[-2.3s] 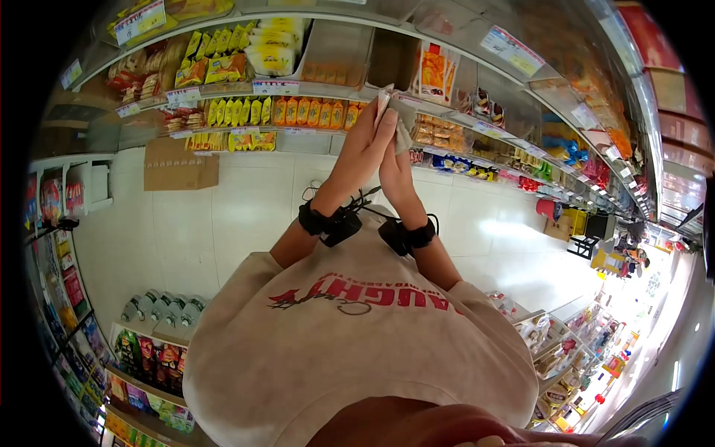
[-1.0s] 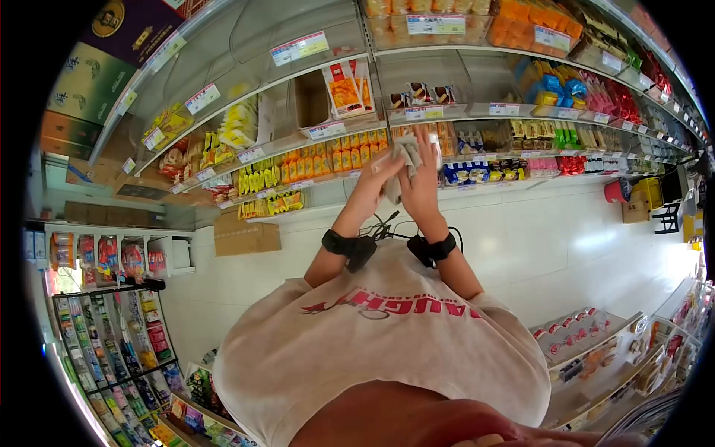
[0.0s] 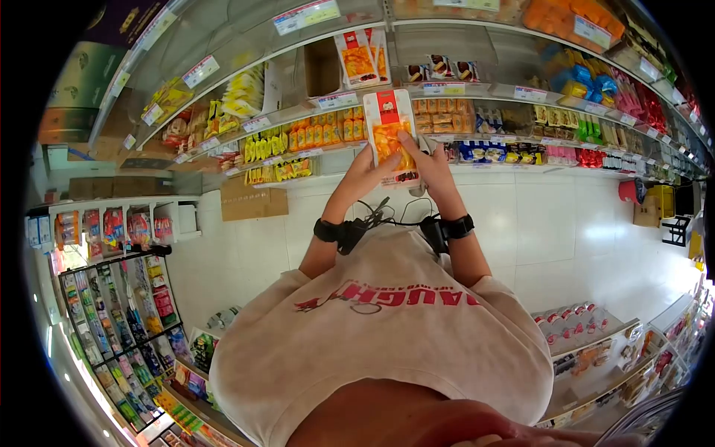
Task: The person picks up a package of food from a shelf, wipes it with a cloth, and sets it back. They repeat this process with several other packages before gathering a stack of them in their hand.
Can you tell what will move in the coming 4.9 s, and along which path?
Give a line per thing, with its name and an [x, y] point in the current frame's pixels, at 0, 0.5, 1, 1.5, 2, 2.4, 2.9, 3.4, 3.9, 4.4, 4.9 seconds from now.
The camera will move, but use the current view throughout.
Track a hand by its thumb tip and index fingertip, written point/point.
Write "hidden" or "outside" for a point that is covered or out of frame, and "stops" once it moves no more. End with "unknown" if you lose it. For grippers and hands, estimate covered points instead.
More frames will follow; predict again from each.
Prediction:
orange and white snack package: [392, 134] [315, 131] [280, 122] [308, 101] [412, 85] [433, 78] [414, 77] [346, 89] [292, 96] [287, 103] [297, 101]
gray cleaning cloth: [423, 162] [325, 142] [333, 134] [349, 130] [409, 125] [430, 121] [475, 67] [390, 99] [444, 81] [460, 57] [442, 63]
left hand: [398, 159]/[394, 137] [301, 127]/[324, 118] [279, 126]/[285, 119] [313, 109]/[318, 98] [393, 107]/[416, 73] [416, 102]/[434, 66] [397, 102]/[411, 57] [343, 103]/[331, 61] [284, 97]/[300, 97] [279, 107]/[294, 107] [288, 106]/[302, 106]
right hand: [406, 137]/[400, 138] [319, 139]/[309, 119] [346, 114]/[342, 114] [334, 116]/[341, 110] [429, 82]/[406, 81] [450, 79]/[428, 77] [486, 68]/[476, 65] [392, 107]/[382, 89] [444, 84]/[435, 65] [461, 65]/[468, 51] [433, 58]/[441, 50]

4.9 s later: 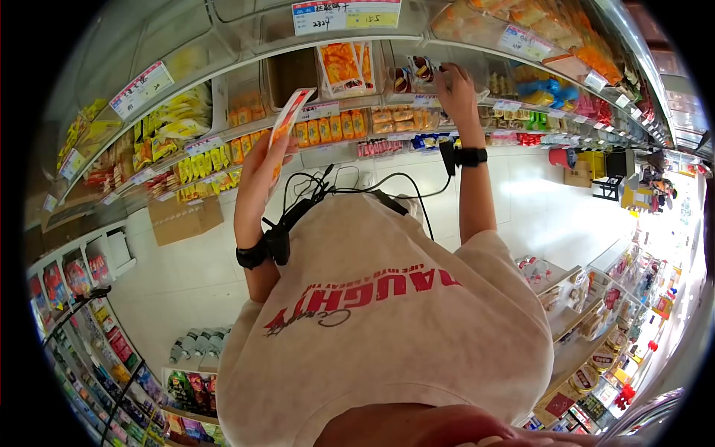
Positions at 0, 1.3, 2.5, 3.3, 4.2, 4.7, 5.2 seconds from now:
orange and white snack package: [286, 126] [292, 125] [300, 129] [304, 124] [281, 140] stops
gray cleaning cloth: [445, 78] [427, 65] [430, 67] [466, 69] [447, 75] [444, 57] [434, 68]
small brown and white cake packet: [421, 69] [419, 65] [407, 51] stops
small brown and white cake packet: [446, 76] [446, 76] [446, 76] [446, 76] [440, 65] [436, 55] [432, 46]
left hand: [281, 137]/[288, 129] [286, 146]/[293, 139] [293, 149]/[301, 145] [296, 143]/[303, 139] [275, 158]/[285, 154] stops
right hand: [437, 73]/[443, 62] [416, 67]/[424, 50] [430, 61]/[429, 54] [459, 73]/[465, 63] [438, 73]/[454, 68] [437, 49]/[447, 42] [438, 72]/[442, 55]

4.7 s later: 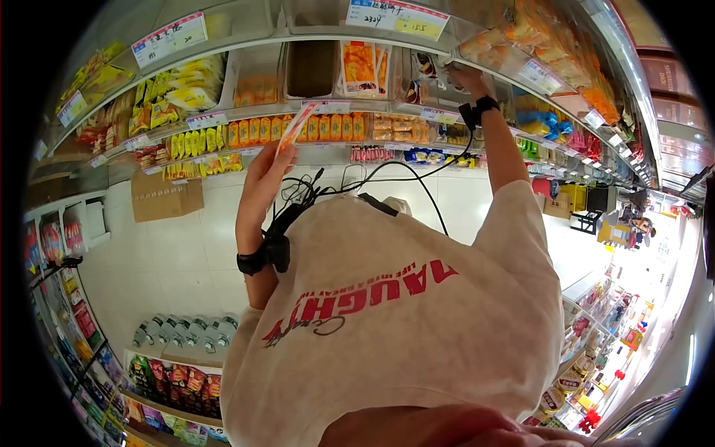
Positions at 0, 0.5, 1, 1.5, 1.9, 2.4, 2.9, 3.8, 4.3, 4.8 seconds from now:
orange and white snack package: [295, 127] [293, 129] [282, 132] [293, 131] [296, 135] [338, 121] [388, 126] [433, 150] [438, 150] [448, 151]
gray cleaning cloth: [454, 76] [443, 86] [435, 87] [429, 88] [422, 87] [504, 117] [518, 219] [473, 250] [470, 254] [454, 236]
left hand: [287, 145]/[296, 143] [285, 145]/[293, 143] [275, 152]/[283, 146] [285, 150]/[290, 145] [293, 153]/[296, 152] [328, 135]/[328, 135] [379, 133]/[374, 140] [428, 153]/[420, 158] [433, 155]/[425, 160] [446, 156]/[435, 158]
right hand: [449, 67]/[459, 62] [447, 90]/[452, 74] [434, 95]/[437, 79] [423, 99]/[425, 83] [424, 96]/[424, 81] [495, 126]/[500, 118] [522, 225]/[523, 217] [480, 281]/[478, 290] [485, 259]/[479, 264] [480, 231]/[476, 241]

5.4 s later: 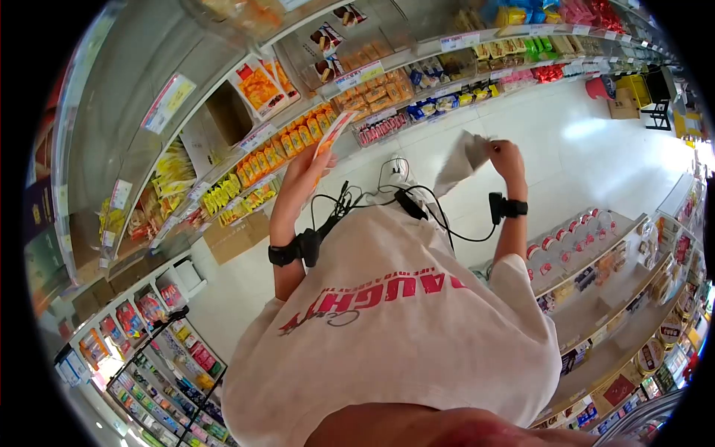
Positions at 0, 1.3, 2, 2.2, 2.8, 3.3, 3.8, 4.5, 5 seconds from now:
orange and white snack package: [333, 136] [328, 185] [440, 130] [457, 121] [466, 106] [533, 106] [557, 83] [545, 70] [549, 80]
gray cleaning cloth: [464, 160] [531, 216] [531, 193] [524, 169] [477, 167] [528, 171] [548, 144] [544, 131] [545, 142]
small brown and white cake packet: [325, 38] [325, 38] [325, 38] [325, 38] [325, 38] hidden hidden [354, 33] [365, 44]
left hand: [325, 153]/[332, 149] [321, 197]/[334, 183] [441, 127]/[438, 129] [459, 121]/[456, 126] [391, 92]/[393, 88] [358, 25]/[342, 37] [351, 33]/[345, 40] [361, 39]/[361, 31] [363, 42]/[367, 28]
right hand: [483, 145]/[489, 155] [566, 210]/[566, 211] [546, 190]/[545, 190] [536, 157]/[532, 156] [479, 132]/[483, 129] [533, 130]/[535, 136] [556, 104]/[556, 112] [548, 92]/[549, 99] [550, 101]/[551, 108]

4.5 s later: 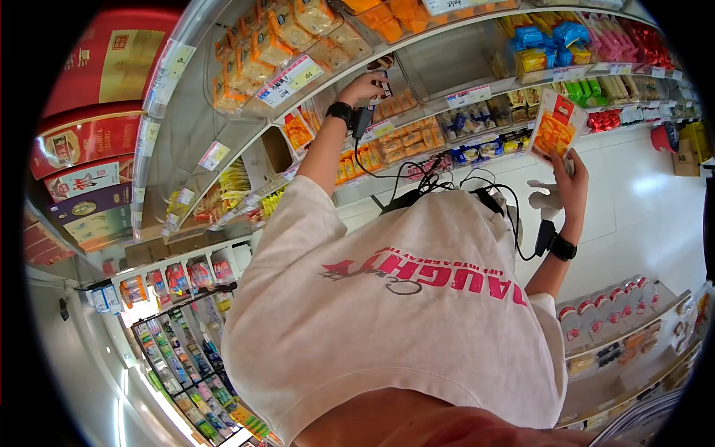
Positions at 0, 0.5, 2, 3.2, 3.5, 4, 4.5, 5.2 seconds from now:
orange and white snack package: [555, 126] [557, 139] [552, 154] [556, 166] [557, 169] [562, 174] [564, 170] [342, 174]
gray cleaning cloth: [545, 199] [543, 211] [533, 224] [533, 231] [532, 236] [534, 238] [537, 237] [374, 220]
small brown and white cake packet: [380, 85] [390, 95] [393, 80] hidden hidden hidden [383, 101] [383, 101]
small brown and white cake packet: [382, 63] [382, 63] [382, 63] [390, 56] [387, 60] [390, 85] [400, 96] [400, 96]
left hand: [385, 91]/[388, 81] [387, 95]/[394, 79] [397, 89]/[393, 64] [399, 72]/[396, 61] [391, 64]/[389, 53] [404, 77]/[387, 74] [394, 88]/[391, 84] [337, 182]/[347, 174]
right hand: [554, 153]/[558, 161] [555, 164]/[558, 173] [547, 179]/[551, 189] [552, 190]/[556, 200] [552, 195]/[555, 204] [556, 198]/[559, 209] [559, 196]/[562, 206] [363, 203]/[363, 190]

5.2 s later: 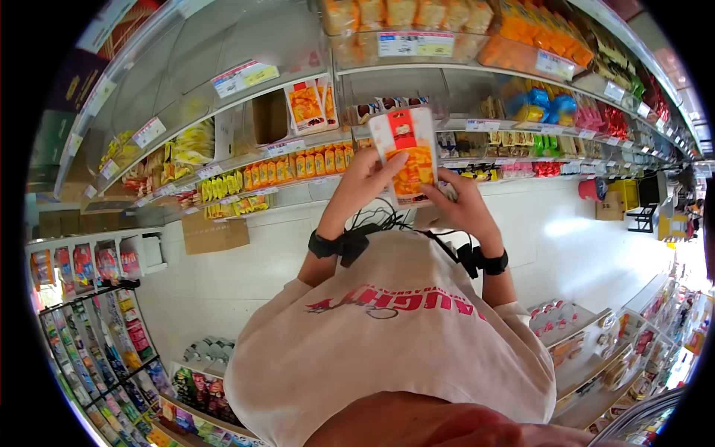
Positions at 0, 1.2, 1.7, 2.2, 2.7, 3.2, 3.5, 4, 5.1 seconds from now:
orange and white snack package: [407, 154] [384, 174] [327, 219] [276, 237] [240, 232] [237, 192] [256, 155] [265, 132] [302, 105]
gray cleaning cloth: [438, 207] [450, 225] [475, 132] [391, 140] [386, 132] [381, 127] [390, 128] [390, 128] hidden
left hand: [401, 161]/[404, 157] [370, 165]/[381, 158] [311, 217]/[322, 210] [259, 230]/[274, 234] [236, 235]/[245, 225] [235, 202]/[238, 190] [248, 162]/[253, 159] [240, 143]/[238, 136] [279, 172]/[278, 155]
right hand: [426, 188]/[426, 176] [448, 230]/[440, 211] [487, 136]/[486, 120] [400, 94]/[399, 89] [370, 116]/[377, 101] [363, 122]/[374, 112] [332, 133]/[333, 122] [269, 130]/[268, 122] [269, 77]/[278, 71]

